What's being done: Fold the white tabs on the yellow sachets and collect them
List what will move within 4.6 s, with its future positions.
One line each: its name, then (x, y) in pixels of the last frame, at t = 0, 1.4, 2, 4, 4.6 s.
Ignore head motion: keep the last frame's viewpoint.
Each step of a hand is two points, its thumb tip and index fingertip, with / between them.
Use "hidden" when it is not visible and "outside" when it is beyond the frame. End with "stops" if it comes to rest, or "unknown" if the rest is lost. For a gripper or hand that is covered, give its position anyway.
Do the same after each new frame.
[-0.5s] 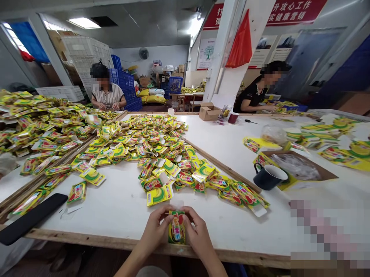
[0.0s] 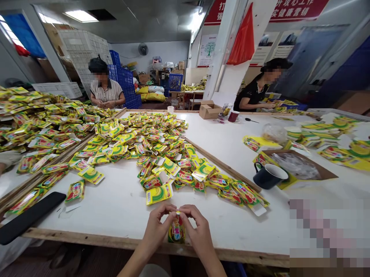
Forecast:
yellow sachet with white tab: (159, 194) (166, 196) (174, 226) hidden hidden
yellow sachet with white tab: (152, 182) (152, 182) (152, 182) (164, 199) (170, 225)
left hand: (175, 213)/(177, 212) (162, 203)/(167, 189) (171, 216)/(172, 210) (161, 194)/(160, 184) (167, 208)/(168, 205)

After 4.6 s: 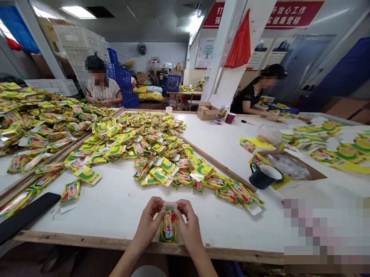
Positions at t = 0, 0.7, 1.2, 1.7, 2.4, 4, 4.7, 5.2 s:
yellow sachet with white tab: (169, 225) (168, 225) (228, 241) hidden hidden hidden hidden hidden
yellow sachet with white tab: hidden hidden hidden (163, 185) (173, 225) hidden hidden hidden
yellow sachet with white tab: hidden hidden hidden hidden (150, 188) (158, 201) (171, 227) (170, 227)
left hand: (166, 208)/(167, 205) (167, 207)/(168, 208) (162, 196)/(167, 186) (162, 184)/(164, 176) (173, 211)/(172, 202) (160, 199)/(163, 202) (170, 217)/(172, 213) (170, 213)/(172, 214)
right hand: (176, 208)/(173, 206) (172, 206)/(172, 209) (233, 231)/(232, 227) (224, 226)/(223, 220) (180, 208)/(178, 203) (226, 239)/(222, 234) (178, 213)/(176, 213) (176, 213)/(173, 213)

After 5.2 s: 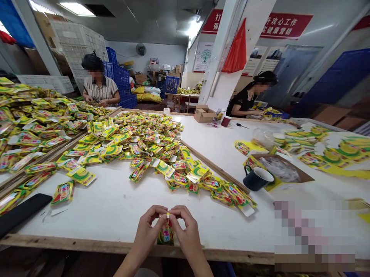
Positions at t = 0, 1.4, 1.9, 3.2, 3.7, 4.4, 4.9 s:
yellow sachet with white tab: (138, 172) (149, 187) (169, 223) (167, 226) (226, 240) hidden hidden
yellow sachet with white tab: hidden (138, 169) (138, 169) (138, 169) (138, 169) (163, 207) (170, 210)
left hand: (166, 214)/(167, 215) (152, 191)/(144, 182) (165, 218)/(164, 203) (167, 207)/(167, 208) (152, 186)/(151, 178) (157, 197)/(154, 191) (161, 205)/(155, 191)
right hand: (172, 214)/(169, 215) (208, 230)/(208, 226) (177, 219)/(178, 208) (172, 207)/(171, 210) (232, 229)/(232, 225) (183, 219)/(183, 208) (175, 222)/(176, 211)

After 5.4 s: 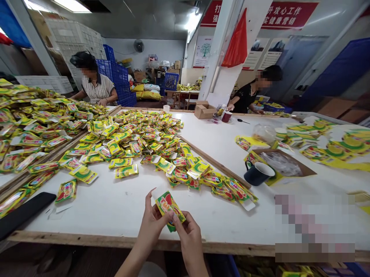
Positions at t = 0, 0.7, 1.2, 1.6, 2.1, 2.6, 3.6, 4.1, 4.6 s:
yellow sachet with white tab: (170, 210) (170, 221) (172, 221) (170, 222) (171, 222) (171, 223) (170, 210) hidden hidden
yellow sachet with white tab: (126, 171) (126, 171) (126, 171) (126, 171) (126, 171) (126, 171) (126, 171) (126, 171) (137, 181)
left hand: (172, 209)/(158, 191) (169, 212)/(167, 201) (169, 210)/(173, 203) (172, 206)/(173, 205) (172, 211)/(172, 206) (172, 211)/(173, 206) (173, 221)/(171, 214) (163, 203)/(163, 201) (134, 190)/(135, 180)
right hand: (174, 214)/(173, 214) (174, 211)/(173, 203) (176, 205)/(175, 200) (175, 205)/(172, 205) (173, 209)/(173, 206) (172, 220)/(172, 207) (173, 210)/(175, 199) unknown

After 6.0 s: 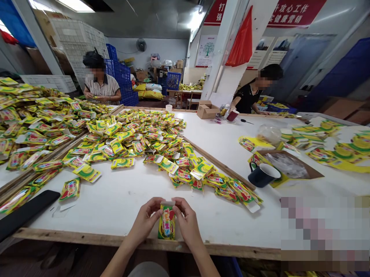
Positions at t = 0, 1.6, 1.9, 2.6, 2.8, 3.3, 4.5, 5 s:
yellow sachet with white tab: (168, 165) (168, 166) (167, 168) (168, 224) (168, 222) (168, 223) hidden hidden
yellow sachet with white tab: hidden hidden hidden (184, 177) (184, 177) (184, 177) (184, 177) (171, 208)
left hand: (164, 210)/(166, 202) (168, 176)/(175, 166) (168, 175)/(170, 167) (167, 211)/(169, 210) (166, 210)/(167, 203) (169, 208)/(169, 209) (173, 213)/(174, 209) (169, 208)/(166, 197)

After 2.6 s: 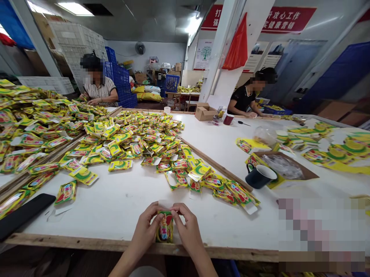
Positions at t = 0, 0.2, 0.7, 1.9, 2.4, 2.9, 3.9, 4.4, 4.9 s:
yellow sachet with white tab: (182, 178) (182, 178) (182, 178) (181, 179) (168, 210) (171, 227) (172, 227) (172, 224) (173, 223)
left hand: (164, 213)/(166, 212) (163, 212)/(164, 205) (166, 210)/(166, 211) (170, 215)/(171, 211) (166, 210)/(163, 199) (169, 218)/(172, 212) (171, 206)/(172, 208) (171, 202)/(173, 204) (173, 203)/(174, 206)
right hand: (173, 210)/(169, 212) (173, 209)/(172, 206) (170, 209)/(169, 211) (182, 197)/(174, 190) (175, 219)/(170, 211) (177, 214)/(175, 212) (176, 205)/(174, 207) (176, 202)/(174, 207) (176, 206)/(174, 208)

